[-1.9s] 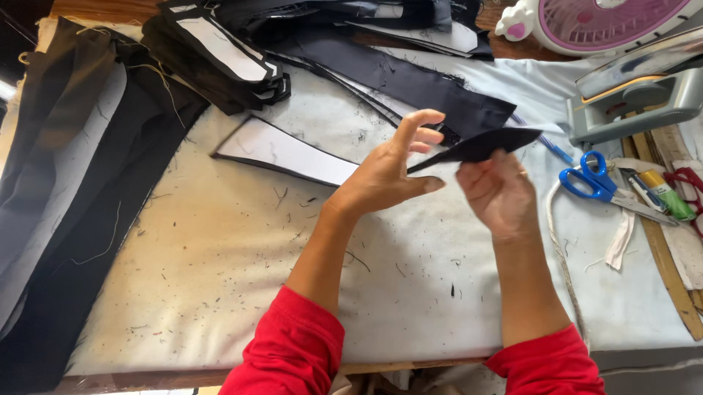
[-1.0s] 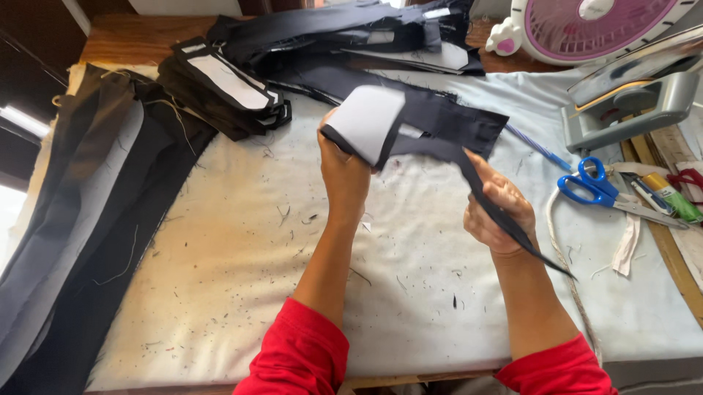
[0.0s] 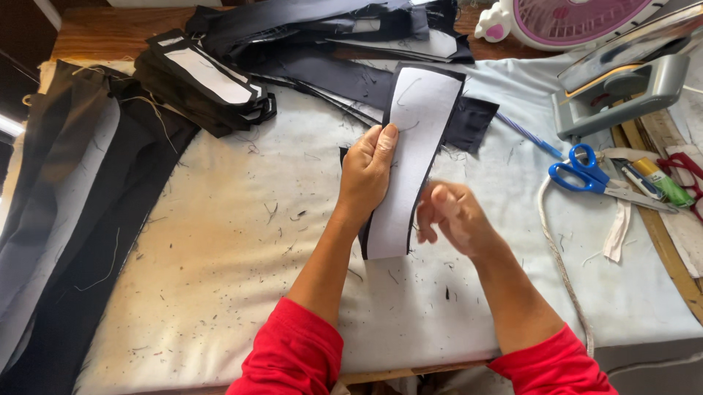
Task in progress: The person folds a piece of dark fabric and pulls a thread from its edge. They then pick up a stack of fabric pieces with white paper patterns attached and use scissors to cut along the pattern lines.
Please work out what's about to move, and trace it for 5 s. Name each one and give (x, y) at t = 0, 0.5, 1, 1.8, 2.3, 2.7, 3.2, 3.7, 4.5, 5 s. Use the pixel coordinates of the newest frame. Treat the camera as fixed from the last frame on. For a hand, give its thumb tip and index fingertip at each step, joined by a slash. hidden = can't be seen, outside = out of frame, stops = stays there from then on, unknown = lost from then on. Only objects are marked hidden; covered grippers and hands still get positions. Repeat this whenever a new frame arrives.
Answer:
dark fabric collar piece with white interfacing: (400, 197) (403, 231) (398, 238) (411, 213) (383, 197) (315, 152) (366, 232) (388, 256) (392, 242) (386, 252)
left hand: (390, 134)/(397, 156) (430, 161)/(437, 154) (446, 176)/(443, 154) (413, 153)/(405, 149) (383, 126)/(380, 132) (239, 118)/(242, 116) (353, 125)/(350, 125) (439, 214)/(439, 211) (443, 205)/(443, 190) (427, 190)/(436, 169)
right hand: (438, 194)/(414, 218) (421, 190)/(425, 185) (431, 191)/(432, 194) (431, 198)/(431, 197) (392, 241)/(400, 213) (433, 185)/(433, 176) (433, 193)/(417, 196) (470, 183)/(434, 165) (451, 192)/(438, 183) (431, 199)/(438, 183)

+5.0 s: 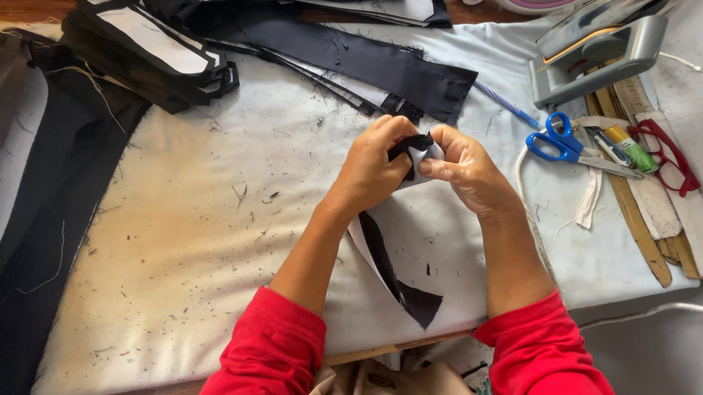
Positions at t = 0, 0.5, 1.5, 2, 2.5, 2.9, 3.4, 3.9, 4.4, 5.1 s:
dark fabric collar piece with white interfacing: (367, 230) (391, 237) (406, 230) (397, 229) (393, 229) (396, 237) (395, 244) (411, 232) (386, 209) (376, 231)
left hand: (407, 164)/(417, 141) (423, 156)/(430, 150) (430, 159)/(427, 149) (416, 158)/(413, 152) (423, 159)/(418, 152) (452, 165)/(447, 164) (467, 175)/(465, 175) (461, 200)/(456, 186) (390, 118)/(374, 113) (380, 111)/(384, 107)
right hand: (412, 173)/(419, 155) (441, 153)/(444, 143) (442, 153)/(448, 138) (419, 164)/(432, 162) (431, 159)/(448, 116) (444, 152)/(440, 152) (453, 147)/(464, 161) (431, 183)/(447, 137) (423, 164)/(412, 134) (417, 152)/(407, 150)

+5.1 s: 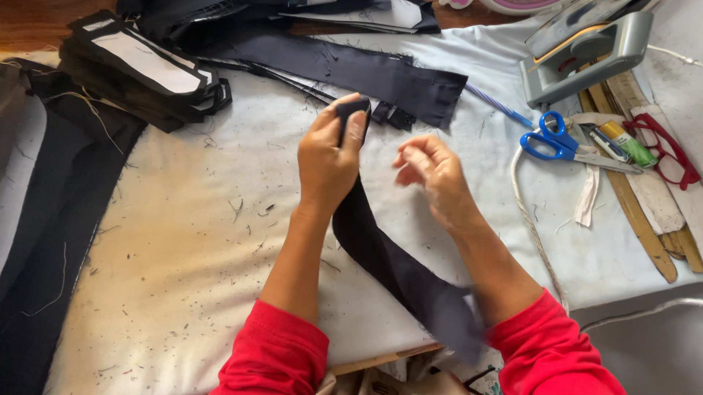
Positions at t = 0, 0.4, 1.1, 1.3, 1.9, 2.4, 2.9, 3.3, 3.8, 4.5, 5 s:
dark fabric collar piece with white interfacing: (368, 241) (382, 247) (383, 248) (379, 246) (373, 238) (369, 239) (367, 239) (374, 246) (373, 243) (379, 247) (383, 248)
left hand: (366, 123)/(370, 119) (425, 164)/(424, 162) (416, 170)/(414, 159) (415, 164)/(414, 159) (387, 155)/(384, 159) (386, 169)/(386, 170) (387, 159)/(389, 166) (408, 158)/(409, 179) (386, 144)/(382, 160) (400, 148)/(391, 168) (419, 169)/(409, 180)
right hand: (407, 160)/(398, 158) (416, 155)/(415, 158) (423, 148)/(422, 150) (435, 151)/(434, 150) (431, 174)/(404, 147) (402, 176)/(403, 185) (451, 132)/(421, 132) (409, 161)/(401, 160) (436, 147)/(424, 149) (423, 158)/(416, 159) (478, 132)/(473, 136)

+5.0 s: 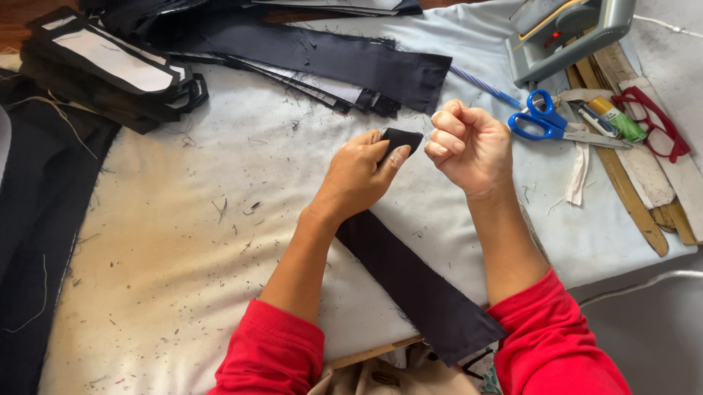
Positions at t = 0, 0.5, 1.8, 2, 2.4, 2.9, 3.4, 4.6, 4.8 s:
dark fabric collar piece with white interfacing: (373, 239) (368, 237) (379, 235) (381, 235) (389, 238) (391, 238) (391, 245) (398, 248) (399, 248)
left hand: (406, 157)/(396, 168) (389, 158)/(376, 173) (407, 157)/(398, 148) (421, 177)/(407, 145) (414, 180)/(420, 169) (412, 178)/(420, 163) (428, 176)/(430, 163) (438, 161)/(438, 157) (428, 161)/(427, 156)
right hand: (465, 116)/(460, 119) (465, 118)/(463, 119) (416, 143)/(400, 143) (414, 143)/(407, 149) (428, 132)/(426, 149) (422, 137)/(422, 147) (429, 131)/(431, 145) (433, 146)/(431, 133) (427, 146)/(427, 130)

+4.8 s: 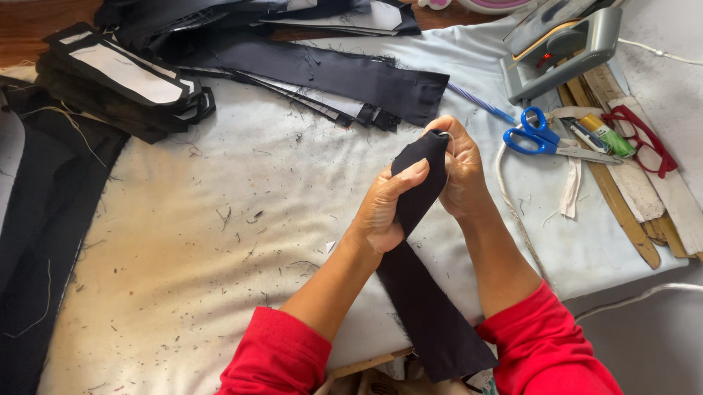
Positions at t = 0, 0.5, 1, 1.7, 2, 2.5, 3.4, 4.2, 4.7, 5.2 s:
dark fabric collar piece with white interfacing: (400, 255) (400, 257) (399, 261) (387, 242) (386, 240) (387, 245) (393, 246) (386, 242) stops
left hand: (428, 171)/(428, 166) (431, 169)/(429, 163) (436, 199)/(434, 191) (395, 148)/(381, 124) (390, 150)/(383, 147) (394, 163)/(391, 159) (396, 174)/(394, 171) (383, 150)/(380, 163) (407, 164)/(398, 181) (393, 154)/(389, 169)
right hand: (428, 157)/(427, 142) (430, 148)/(431, 142) (435, 163)/(434, 148) (399, 158)/(398, 164) (415, 163)/(414, 172) (433, 135)/(418, 131) (460, 129)/(458, 139) (484, 113)/(471, 103) (435, 138)/(428, 153) (442, 127)/(435, 150)

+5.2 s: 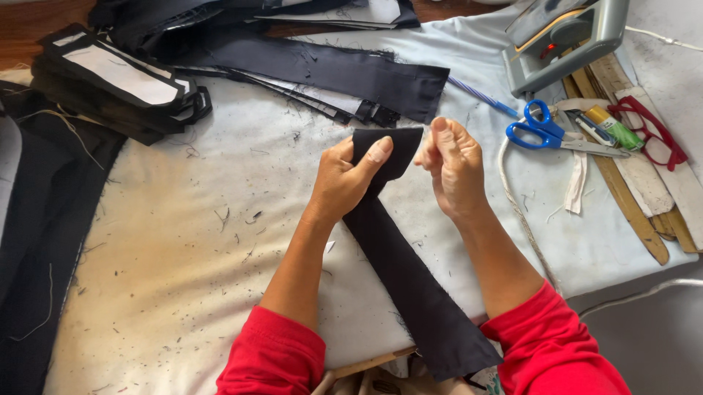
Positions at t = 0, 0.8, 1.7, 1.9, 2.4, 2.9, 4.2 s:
dark fabric collar piece with white interfacing: (382, 241) (392, 197) (347, 136) (343, 129) (334, 122) (381, 114) (339, 155)
left hand: (389, 155)/(385, 170) (369, 145)/(369, 142) (316, 111)/(316, 109) (391, 157)/(373, 143) (375, 138)/(368, 128) (388, 155)/(387, 150) (278, 133)/(264, 109)
right hand: (440, 125)/(433, 149) (389, 177)/(384, 159) (409, 168)/(424, 147) (404, 159)/(411, 153) (401, 156)/(400, 156) (427, 137)/(419, 137) (443, 151)/(455, 134)

